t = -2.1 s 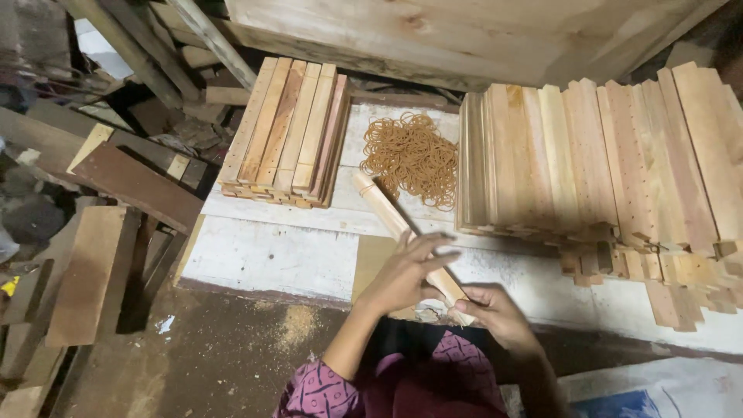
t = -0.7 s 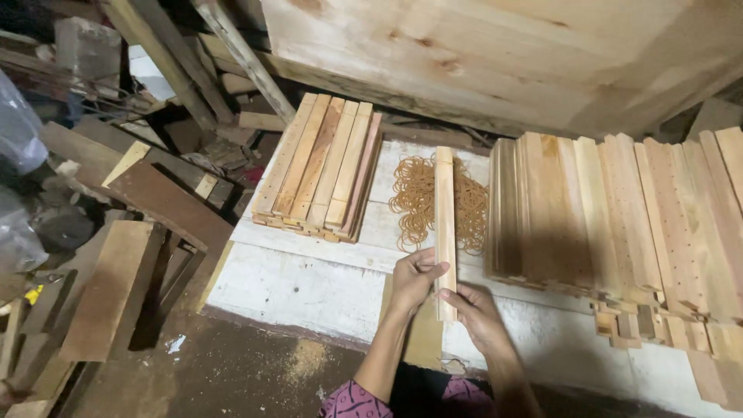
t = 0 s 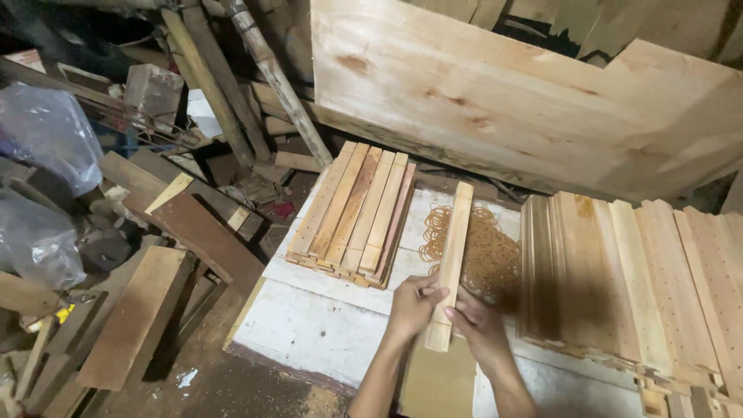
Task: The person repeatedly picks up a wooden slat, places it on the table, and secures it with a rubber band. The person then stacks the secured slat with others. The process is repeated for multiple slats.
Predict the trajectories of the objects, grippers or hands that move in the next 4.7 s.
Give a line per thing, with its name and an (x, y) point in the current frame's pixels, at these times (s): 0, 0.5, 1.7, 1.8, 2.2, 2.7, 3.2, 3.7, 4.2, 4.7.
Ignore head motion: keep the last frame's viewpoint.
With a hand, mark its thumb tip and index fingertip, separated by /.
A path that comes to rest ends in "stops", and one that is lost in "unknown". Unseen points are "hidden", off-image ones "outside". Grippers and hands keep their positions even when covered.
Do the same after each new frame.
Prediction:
bundle of wooden slats: (450, 265) (380, 208) (345, 186) (344, 189) (358, 209) stops
bundle of wooden slats with holes: hidden hidden hidden hidden hidden (695, 300) (700, 299) (685, 303) (550, 342) (468, 367)
left hand: (444, 294)/(439, 278) (367, 225)/(366, 220) (325, 207)/(324, 205) (326, 211)/(321, 204) (521, 319)/(525, 305) (699, 379)/(691, 351) (711, 369)/(670, 326) (675, 362)/(642, 325) (461, 353)/(454, 325) (379, 354)/(373, 343)
right hand: (446, 315)/(453, 284) (373, 244)/(389, 221) (326, 224)/(338, 218) (326, 226)/(340, 221) (506, 341)/(510, 318) (710, 401)/(725, 393) (685, 388)/(708, 380) (684, 380)/(691, 371) (609, 358)/(607, 352) (551, 405)/(555, 396)

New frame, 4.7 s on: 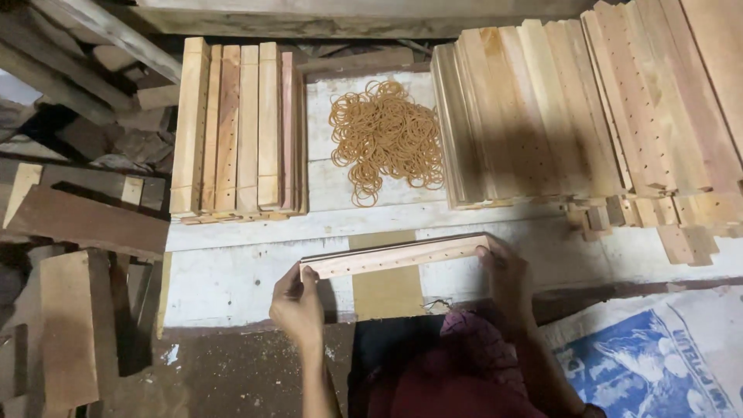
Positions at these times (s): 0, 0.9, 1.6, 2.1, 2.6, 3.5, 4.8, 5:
tan rubber band: hidden hidden hidden hidden (381, 165) (475, 256) (472, 253) (469, 258)
left hand: (308, 274)/(298, 266) (323, 278)/(303, 259) (320, 281)/(305, 263) (391, 235)/(378, 218) (392, 234)/(380, 216) (472, 270)/(467, 251) (456, 258)/(443, 234) (456, 266)/(447, 242)
right hand: (482, 254)/(486, 243) (473, 258)/(483, 234) (480, 258)/(488, 237) (411, 211)/(407, 204) (379, 169)/(380, 170) (490, 267)/(494, 257) (483, 279)/(475, 262) (487, 259)/(480, 255)

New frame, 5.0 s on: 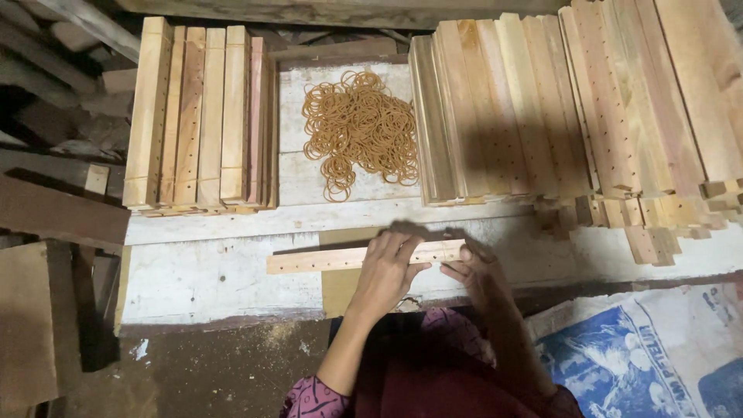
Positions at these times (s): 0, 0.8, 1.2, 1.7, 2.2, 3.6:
bundle of wooden slats with holes: (366, 257) (363, 260) (363, 274) (361, 216) (334, 238) (341, 255)
tan rubber band: (446, 251) (438, 257) (439, 289) hidden hidden (266, 269)
left hand: (429, 262)/(420, 237) (427, 271)/(421, 245) (425, 302)/(428, 273) (390, 248)/(342, 221) (310, 271)/(314, 240) (400, 260)/(392, 237)
right hand: (463, 253)/(457, 249) (438, 279)/(432, 247) (440, 288)/(428, 275) (383, 285)/(380, 258) (419, 194)/(411, 191) (385, 205)/(381, 197)

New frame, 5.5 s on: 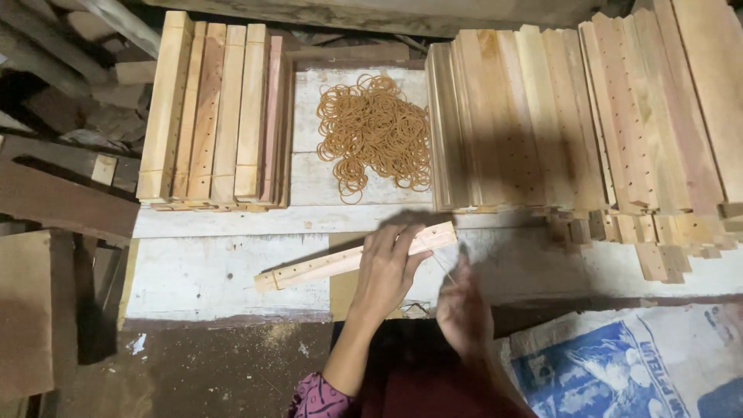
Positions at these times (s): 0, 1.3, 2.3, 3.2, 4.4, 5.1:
bundle of wooden slats with holes: (355, 257) (396, 252) (189, 92) (211, 115) stops
tan rubber band: (275, 280) (344, 192) hidden hidden hidden hidden
left hand: (431, 250)/(420, 223) (439, 311)/(457, 309) (182, 150)/(191, 130) (252, 144)/(238, 115) (603, 229)/(596, 206) (570, 215)/(545, 187)
right hand: (476, 275)/(470, 256) (470, 306)/(450, 288) (206, 153)/(227, 116) (276, 181)/(270, 140) (598, 223)/(617, 214) (647, 221)/(683, 205)

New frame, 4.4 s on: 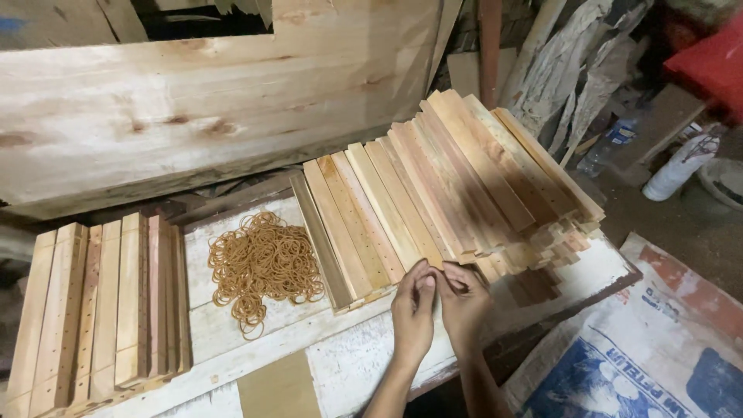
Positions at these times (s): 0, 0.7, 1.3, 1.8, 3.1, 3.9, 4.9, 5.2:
bundle of pale wooden slats: (420, 197) (427, 203) (422, 201) (389, 212) (323, 332) (296, 387) (279, 378) (268, 378)
left hand: (430, 283)/(425, 264) (409, 280)/(389, 263) (405, 281)/(384, 260) (398, 277)/(380, 258) (269, 408)/(267, 382) outside outside (283, 397)/(256, 359)
right hand: (436, 277)/(445, 264) (455, 264)/(470, 243) (441, 271)/(453, 252) (418, 275)/(424, 265) (364, 294)/(384, 255) (367, 347)/(375, 318) (367, 343)/(363, 320) (340, 338)/(338, 325)

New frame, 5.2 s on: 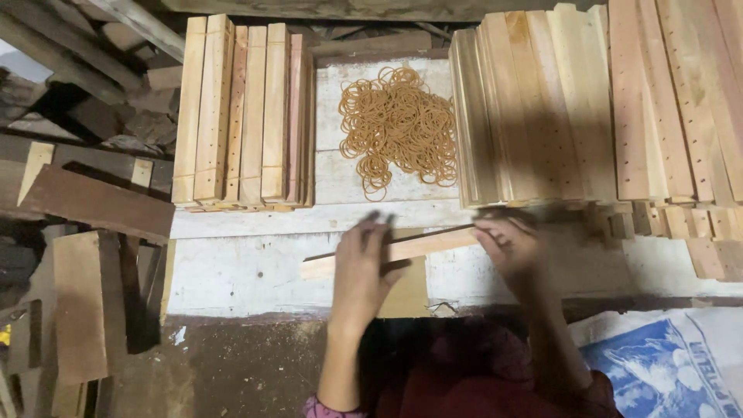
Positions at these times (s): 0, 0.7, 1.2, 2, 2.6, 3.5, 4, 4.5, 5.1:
bundle of pale wooden slats: (397, 248) (394, 254) (398, 257) (398, 257) (396, 252) (395, 255) (393, 271) (397, 276) (395, 287)
tan rubber band: hidden (391, 173) (410, 178) (484, 229) (500, 235) (466, 258) (471, 261) (474, 272) (479, 300)
left hand: (403, 270)/(384, 225) (444, 268)/(435, 231) (409, 188)/(404, 176) (484, 240)/(463, 202) (468, 256)/(461, 225) (469, 246)/(453, 225) (474, 282)/(467, 256) (470, 291)/(466, 259) (472, 313)/(466, 285)
right hand: (467, 235)/(470, 221) (395, 176)/(388, 179) (413, 178)/(408, 172) (489, 228)/(485, 217) (502, 236)/(508, 230) (521, 286)/(497, 300) (488, 254)/(484, 245) (477, 287)/(473, 261) (475, 294)/(461, 278)

